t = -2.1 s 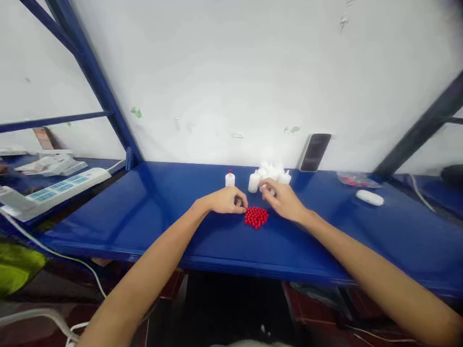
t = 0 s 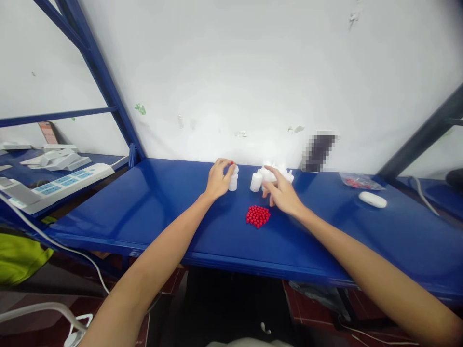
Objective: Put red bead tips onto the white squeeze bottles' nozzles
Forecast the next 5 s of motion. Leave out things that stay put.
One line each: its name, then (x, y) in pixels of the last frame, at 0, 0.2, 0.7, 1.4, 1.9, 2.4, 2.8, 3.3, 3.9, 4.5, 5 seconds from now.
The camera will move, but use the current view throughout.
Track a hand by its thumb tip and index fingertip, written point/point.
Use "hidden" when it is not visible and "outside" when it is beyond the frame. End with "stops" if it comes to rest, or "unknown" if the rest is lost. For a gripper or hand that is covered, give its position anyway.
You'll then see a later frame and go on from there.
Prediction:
white squeeze bottle: (255, 182) (255, 182) (268, 193) (269, 191) (279, 201) (274, 201) (271, 199) (268, 198) (284, 184) (281, 182) (271, 186)
left hand: (234, 165)/(235, 165) (234, 167)/(236, 171) (227, 163)/(225, 153) (253, 198)/(260, 202) (251, 194)/(244, 201) (252, 194)/(246, 202) (254, 199)/(254, 204) (254, 195)/(254, 199) (263, 199)/(263, 202) (262, 203)/(261, 203) (258, 196)/(258, 197)
right hand: (263, 182)/(264, 167) (257, 187)/(256, 172) (265, 187)/(267, 187) (261, 191)/(260, 191) (275, 210)/(272, 212) (265, 209)/(260, 205) (262, 209)/(260, 207) (257, 204)/(257, 201) (269, 189)/(277, 192) (277, 184)/(271, 179) (265, 188)/(263, 187)

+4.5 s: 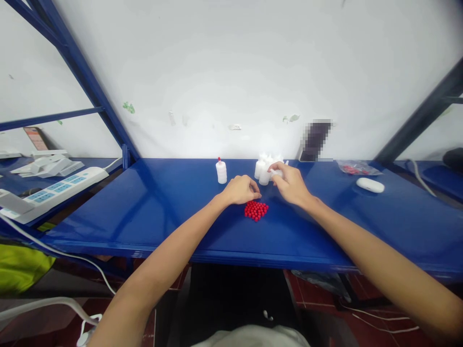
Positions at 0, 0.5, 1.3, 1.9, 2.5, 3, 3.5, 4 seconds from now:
white squeeze bottle: (276, 174) (267, 179) (264, 184) (265, 184) (265, 183) (266, 184) (267, 189) (265, 189)
left hand: (260, 196)/(259, 197) (255, 189)/(256, 191) (261, 179)/(263, 177) (259, 180)/(263, 179) (261, 177)/(261, 175) (265, 183)/(264, 179) stops
right hand: (274, 177)/(268, 172) (262, 182)/(260, 181) (257, 186)/(253, 183) (256, 185)/(254, 187) (258, 185)/(254, 186) (260, 185)/(257, 188) (259, 177)/(260, 190) (257, 178)/(260, 191)

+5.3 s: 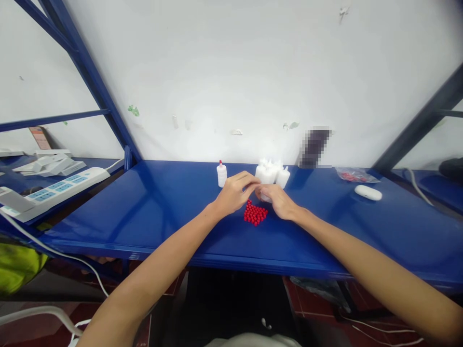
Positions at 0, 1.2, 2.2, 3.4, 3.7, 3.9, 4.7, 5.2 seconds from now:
white squeeze bottle: (263, 193) (261, 187) (233, 181) stops
white squeeze bottle: hidden hidden (263, 182) (264, 189) (263, 190) (262, 192) (257, 184) (232, 178)
left hand: (258, 184)/(262, 186) (259, 186)/(264, 185) (243, 198)/(251, 196) (248, 202)/(252, 203) (251, 189)/(255, 188) (254, 189)/(258, 189) (250, 182)/(252, 180) (229, 172)/(233, 171)
right hand: (261, 187)/(262, 201) (258, 185)/(254, 183) (270, 183)/(264, 181) (263, 192)/(258, 192) (260, 193)/(256, 193) (259, 193)/(254, 193) (258, 185)/(255, 186) (262, 187)/(261, 191)

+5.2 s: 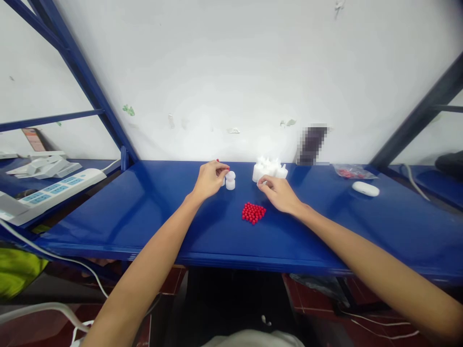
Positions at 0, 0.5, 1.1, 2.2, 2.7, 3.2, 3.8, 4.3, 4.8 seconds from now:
left hand: (227, 171)/(231, 170) (246, 178)/(253, 176) (256, 189)/(267, 186) (227, 166)/(231, 163) (237, 172)/(242, 168) (258, 187)/(265, 184) (257, 187)/(262, 186) (255, 190)/(263, 186) (229, 162)/(227, 160)
right hand: (261, 186)/(259, 189) (261, 182)/(255, 186) (258, 188)/(254, 185) (257, 184)/(261, 184) (260, 185)/(255, 179) (255, 188)/(249, 188) (255, 192)/(248, 191) (255, 188)/(245, 181) (269, 178)/(266, 164)

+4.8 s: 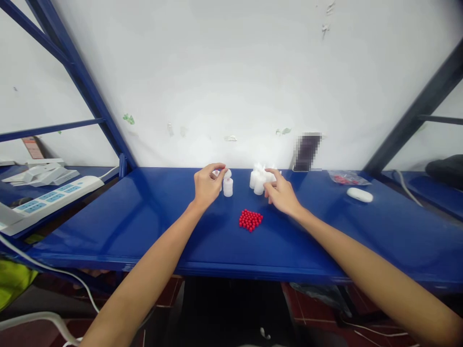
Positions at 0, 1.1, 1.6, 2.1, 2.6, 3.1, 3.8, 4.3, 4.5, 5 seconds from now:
left hand: (227, 169)/(225, 167) (248, 197)/(256, 197) (245, 198)/(255, 186) (246, 198)/(255, 184) (241, 207)/(249, 207) (245, 216)/(251, 213) (249, 215)/(251, 212) (249, 215)/(250, 209) (250, 215)/(251, 210) (251, 215)/(254, 211)
right hand: (267, 185)/(264, 171) (263, 184)/(259, 183) (262, 187)/(257, 181) (255, 189)/(254, 183) (256, 184)/(253, 186) (255, 187)/(252, 185) (252, 195)/(250, 193) stops

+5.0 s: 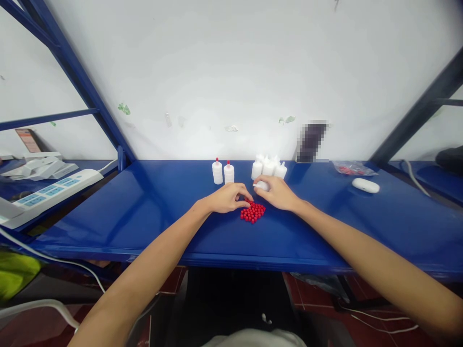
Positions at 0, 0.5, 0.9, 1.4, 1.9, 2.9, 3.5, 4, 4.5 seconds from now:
white squeeze bottle: (261, 186) (261, 186) (261, 186) (261, 186) (260, 188) (253, 187) (246, 190) stops
left hand: (252, 207)/(255, 203) (251, 206)/(253, 204) (251, 205)/(253, 202) (251, 202)/(255, 203) (251, 184)/(255, 184) (249, 185)/(251, 183) (246, 184)/(248, 181) (255, 188)/(261, 187) (247, 182)/(251, 178)
right hand: (256, 188)/(252, 186) (256, 188)/(253, 187) (256, 189)/(252, 188) (256, 188)/(252, 184) (252, 192)/(251, 189) (249, 192)/(250, 187) (262, 183)/(257, 189) (252, 188)/(245, 191) (264, 178)/(261, 185)

